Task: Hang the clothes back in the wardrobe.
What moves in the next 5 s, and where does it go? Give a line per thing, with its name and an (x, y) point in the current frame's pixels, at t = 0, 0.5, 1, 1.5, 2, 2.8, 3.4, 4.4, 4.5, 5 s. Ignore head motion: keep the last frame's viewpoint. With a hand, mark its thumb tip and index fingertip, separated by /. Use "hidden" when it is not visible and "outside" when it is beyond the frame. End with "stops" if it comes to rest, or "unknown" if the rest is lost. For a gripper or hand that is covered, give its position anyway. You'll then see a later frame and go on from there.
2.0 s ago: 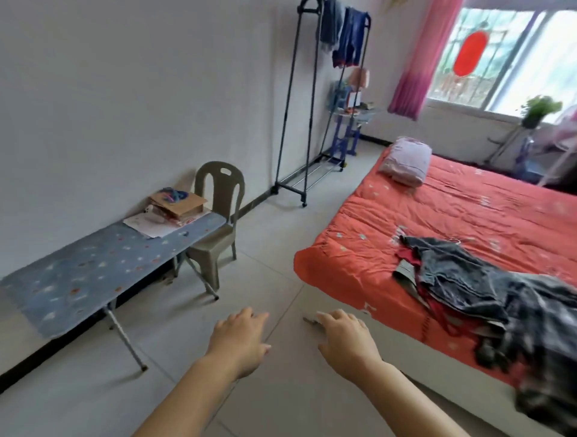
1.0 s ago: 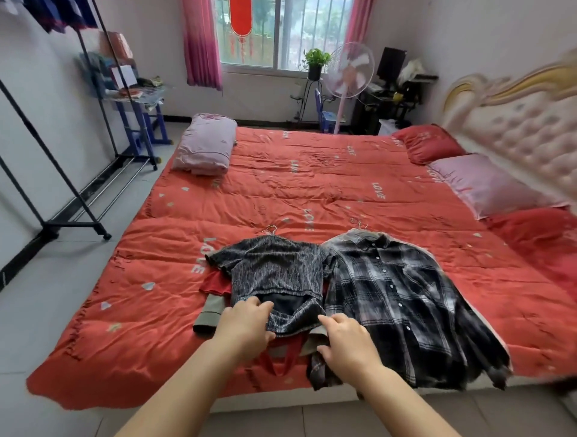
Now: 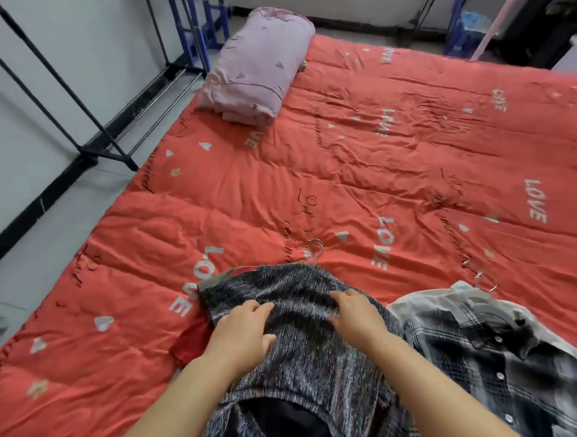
dark grey glittery top on hanger: (302, 356) (302, 356) (302, 325) (271, 334) hidden hidden hidden hidden hidden hidden
left hand: (277, 327)/(275, 292) (275, 302)/(272, 280) (276, 291)/(274, 269) (243, 279)/(232, 237) unknown
right hand: (328, 312)/(330, 288) (311, 251)/(317, 236) (313, 243)/(314, 241) (251, 232)/(246, 226) unknown

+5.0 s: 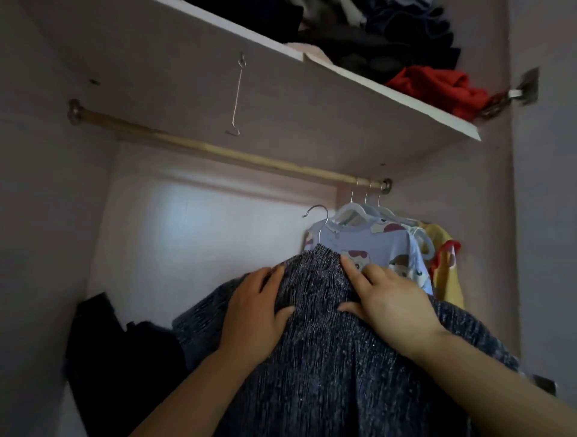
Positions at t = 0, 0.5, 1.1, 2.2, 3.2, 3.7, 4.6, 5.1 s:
dark grey glittery top on hanger: (325, 369) (353, 277) (338, 278) hidden hidden hidden hidden hidden
left hand: (296, 301)/(282, 258) (322, 270)/(313, 243) (315, 279)/(306, 255) outside unknown
right hand: (340, 310)/(349, 263) (351, 216)/(361, 184) (336, 226)/(340, 201) outside unknown

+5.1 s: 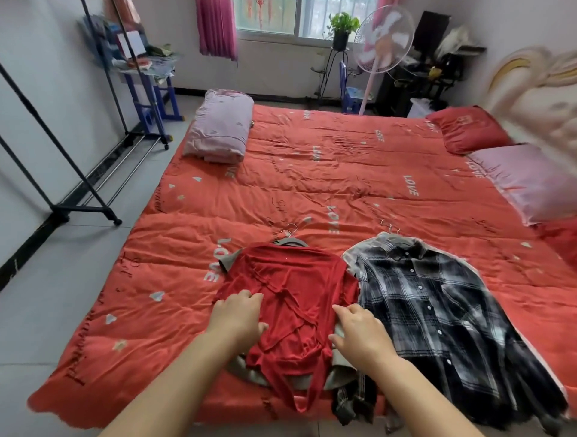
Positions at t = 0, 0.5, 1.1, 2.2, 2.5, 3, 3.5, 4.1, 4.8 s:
red top on hanger: (290, 306) (290, 306) (292, 304) (203, 303) outside hidden hidden hidden hidden
left hand: (270, 320)/(263, 290) (281, 253)/(272, 241) (280, 268)/(273, 261) (152, 266)/(139, 242) unknown
right hand: (326, 329)/(333, 298) (313, 253)/(313, 244) (298, 244)/(299, 242) (183, 259)/(175, 255) unknown

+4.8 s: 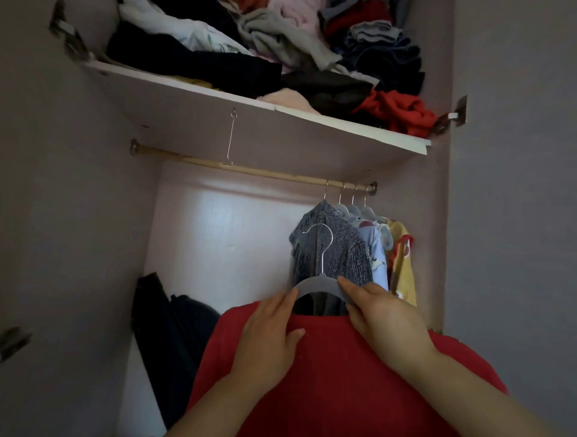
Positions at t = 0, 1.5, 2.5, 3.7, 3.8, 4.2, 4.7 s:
red top on hanger: (329, 383) (304, 259) (317, 286) stops
left hand: (305, 319)/(296, 275) (308, 260)/(300, 239) outside unknown
right hand: (345, 315)/(336, 283) (314, 213)/(312, 209) outside unknown

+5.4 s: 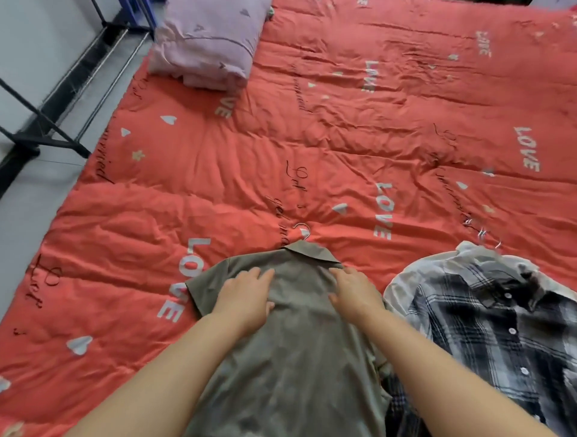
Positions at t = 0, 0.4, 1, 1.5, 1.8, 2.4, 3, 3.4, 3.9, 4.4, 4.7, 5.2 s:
olive green collared shirt on hanger: (298, 347) (298, 336) (294, 352) outside hidden hidden hidden hidden hidden hidden hidden hidden
left hand: (276, 295)/(273, 259) (282, 265)/(277, 240) (271, 296)/(263, 262) outside unknown
right hand: (328, 291)/(329, 265) (323, 275)/(331, 251) (309, 299)/(314, 259) (164, 416)/(109, 327) unknown

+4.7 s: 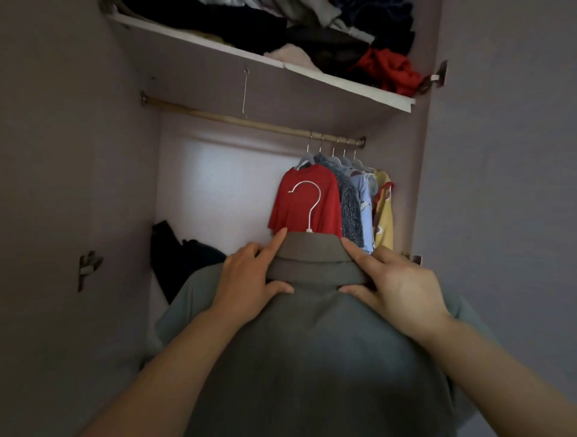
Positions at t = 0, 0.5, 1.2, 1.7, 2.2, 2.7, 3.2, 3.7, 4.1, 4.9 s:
olive green collared shirt on hanger: (316, 351) (305, 236) (297, 198) (270, 203) (295, 223) (295, 223) hidden hidden hidden hidden
left hand: (295, 278)/(270, 219) (291, 220)/(282, 197) (292, 203)/(286, 185) (277, 241)/(275, 226) (314, 318)/(312, 305) outside unknown
right hand: (336, 293)/(343, 252) (307, 199)/(310, 170) (296, 168)/(298, 155) (293, 206)/(290, 192) (322, 353)/(325, 329) outside unknown

